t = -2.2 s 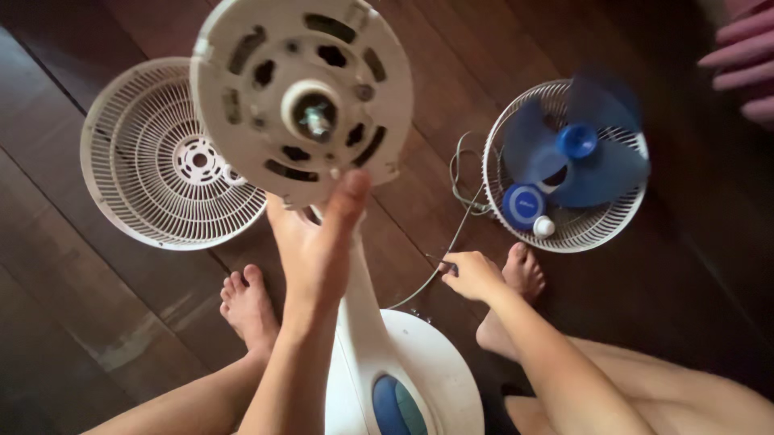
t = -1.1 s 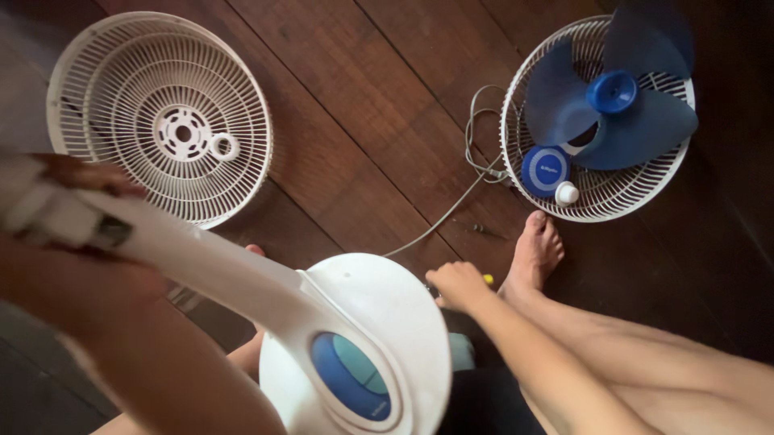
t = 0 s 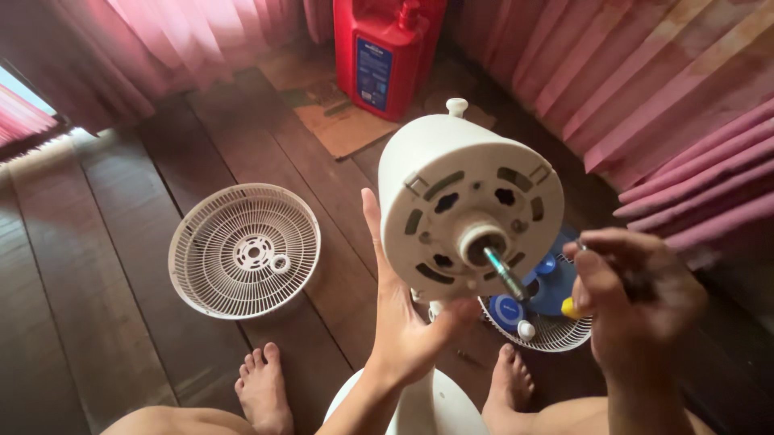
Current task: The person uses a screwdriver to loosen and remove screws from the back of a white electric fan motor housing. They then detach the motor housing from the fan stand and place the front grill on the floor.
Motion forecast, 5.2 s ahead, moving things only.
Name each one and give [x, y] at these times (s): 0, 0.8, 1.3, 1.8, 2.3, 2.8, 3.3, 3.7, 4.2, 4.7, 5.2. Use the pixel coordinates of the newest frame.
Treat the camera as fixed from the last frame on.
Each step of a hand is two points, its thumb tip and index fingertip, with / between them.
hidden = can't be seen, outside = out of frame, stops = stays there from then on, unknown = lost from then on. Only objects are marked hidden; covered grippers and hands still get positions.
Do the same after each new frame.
white fan body with motor housing and stand: [450, 260] [458, 266] [460, 261] [467, 253] [470, 250] [473, 248] [474, 251] [473, 249] stops
yellow-handled screwdriver: [593, 302] [612, 390] [610, 372] [578, 345] [572, 339] [583, 329] [571, 335] [557, 337] [592, 325] [589, 326] [586, 321]
small metal screw: [580, 245] hidden hidden hidden hidden hidden hidden hidden hidden hidden [490, 270]
left hand: [475, 301]/[362, 195] [438, 333]/[379, 200] [443, 295]/[391, 200] [460, 288]/[388, 203] [470, 285]/[388, 202] [481, 282]/[391, 200] [479, 284]/[393, 201] [480, 286]/[393, 203] [480, 283]/[395, 203] stops
right hand: [582, 249]/[589, 235] [559, 335]/[573, 318] [547, 326]/[563, 313] [498, 300]/[518, 277] [500, 292]/[516, 262] [508, 289]/[524, 257] [498, 286]/[521, 259] [497, 276]/[521, 267] [516, 273]/[539, 249] [510, 276]/[540, 255] [506, 271]/[530, 249]

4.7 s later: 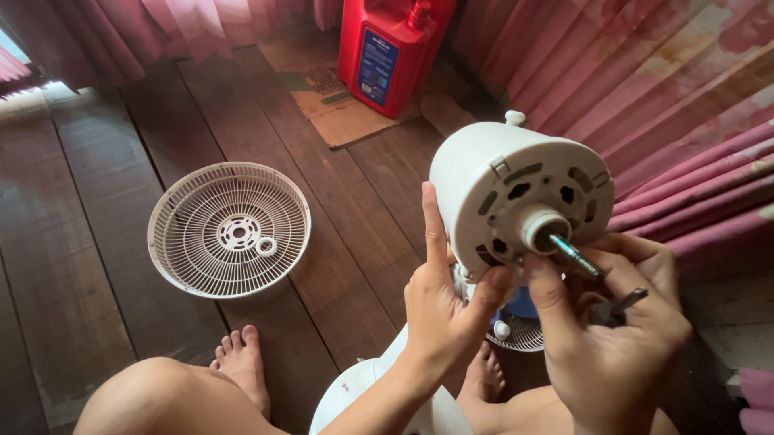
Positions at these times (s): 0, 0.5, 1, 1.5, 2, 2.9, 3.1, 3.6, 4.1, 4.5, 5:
white fan body with motor housing and stand: [496, 237] [491, 236] [491, 235] [482, 231] [476, 230] [474, 226] stops
yellow-handled screwdriver: [605, 313] [602, 308] [602, 306] [603, 311] [616, 339] [603, 315] [603, 316] [600, 288] stops
small metal screw: hidden [514, 258] [515, 257] [503, 251] [503, 251] [499, 248] [497, 248] [502, 243] stops
left hand: [505, 268]/[417, 188] [502, 265]/[414, 188] [509, 271]/[412, 185] [497, 265]/[403, 185] [489, 262]/[401, 187] [487, 258]/[399, 186] [486, 257]/[398, 184] [487, 252]/[401, 184] stops
right hand: [533, 264]/[561, 248] [530, 260]/[552, 241] [529, 260]/[550, 244] [533, 278]/[562, 253] [583, 353]/[613, 313] [623, 346]/[638, 329] [630, 355]/[634, 328] [603, 334]/[601, 284] [607, 321]/[610, 285] [623, 346]/[605, 277] [633, 353]/[615, 290]

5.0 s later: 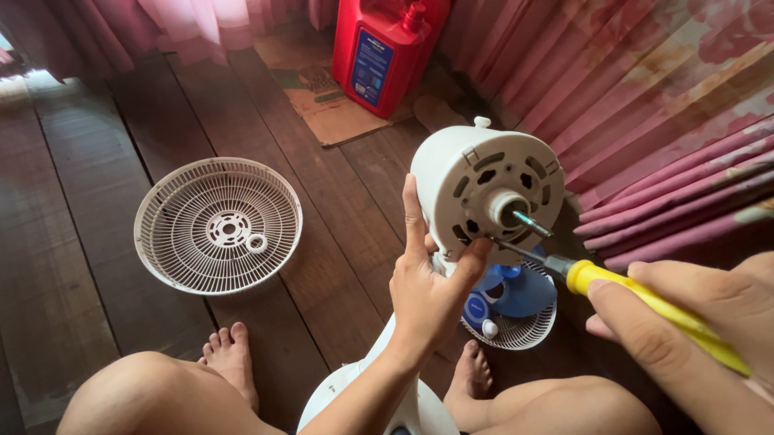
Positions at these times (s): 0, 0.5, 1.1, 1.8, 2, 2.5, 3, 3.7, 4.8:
white fan body with motor housing and stand: [467, 217] [464, 217] [466, 218] [460, 215] [455, 206] [438, 211] [438, 214] [440, 211] [449, 211]
yellow-handled screwdriver: [588, 279] [575, 285] [569, 287] [574, 276] [577, 268] [578, 259] [574, 264] [571, 257] [583, 258]
left hand: [481, 248]/[398, 180] [478, 246]/[394, 180] [503, 265]/[395, 184] [508, 265]/[390, 180] [507, 253]/[385, 175] [487, 252]/[366, 190] [488, 254]/[366, 192] [492, 258]/[363, 191] [478, 248]/[390, 186]
right hand: [615, 342]/[599, 281] [581, 336]/[589, 287] [594, 326]/[593, 290] [589, 309]/[603, 264] [579, 304]/[597, 260] [595, 277]/[606, 255] [580, 287]/[595, 260] [576, 269]/[581, 254] [573, 263]/[581, 243]

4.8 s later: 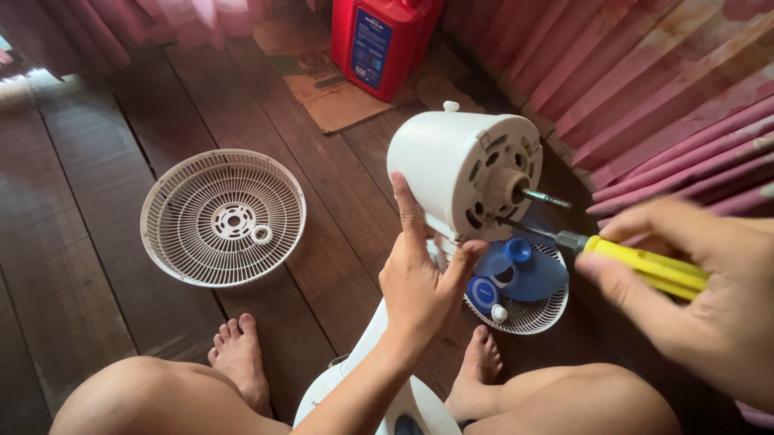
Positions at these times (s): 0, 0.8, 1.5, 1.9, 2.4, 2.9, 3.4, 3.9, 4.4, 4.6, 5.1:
yellow-handled screwdriver: [599, 250] [598, 252] [594, 251] [592, 250] [599, 253] [595, 259] [594, 256] [587, 252] [569, 235] [561, 242] [560, 237]
small metal screw: [498, 219] [496, 217] [495, 218] [495, 219] [496, 219] [497, 218] [497, 215] [493, 217] [483, 210] stops
right hand: [587, 256]/[597, 234] [600, 265]/[607, 231] [597, 266]/[611, 234] [595, 261]/[604, 226] [598, 268]/[608, 247] [592, 279]/[599, 251] [592, 274]/[595, 260] [593, 266]/[598, 239] [563, 249]/[583, 219] [552, 247]/[565, 226] [566, 253]/[565, 223]

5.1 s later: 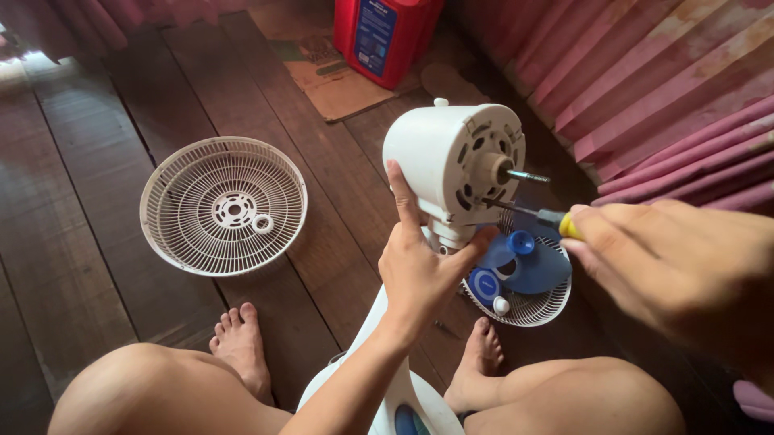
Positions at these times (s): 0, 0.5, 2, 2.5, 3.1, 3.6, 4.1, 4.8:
yellow-handled screwdriver: [567, 225] [572, 232] [570, 227] [570, 224] [555, 216] [563, 223] [557, 221] [568, 235]
right hand: [573, 242]/[573, 211] [577, 248]/[576, 214] [572, 244]/[579, 215] [561, 233]/[572, 210] [565, 229]/[578, 213] [560, 238]/[573, 228] [570, 236]/[573, 218] [569, 256]/[574, 217]

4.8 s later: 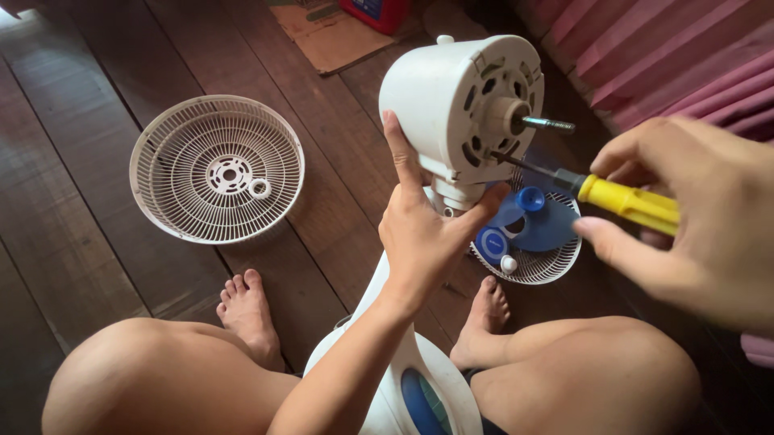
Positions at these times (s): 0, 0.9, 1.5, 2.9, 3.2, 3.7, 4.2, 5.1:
yellow-handled screwdriver: [593, 190] [587, 183] [593, 176] [585, 174] [583, 176] [586, 170] [583, 184] [593, 181]
right hand: [592, 214]/[601, 168] [603, 193]/[608, 166] [596, 199]/[605, 154] [589, 182]/[600, 166] [606, 202]/[616, 164] [597, 188]/[592, 156] [594, 205]/[598, 170] [587, 206]/[605, 157]

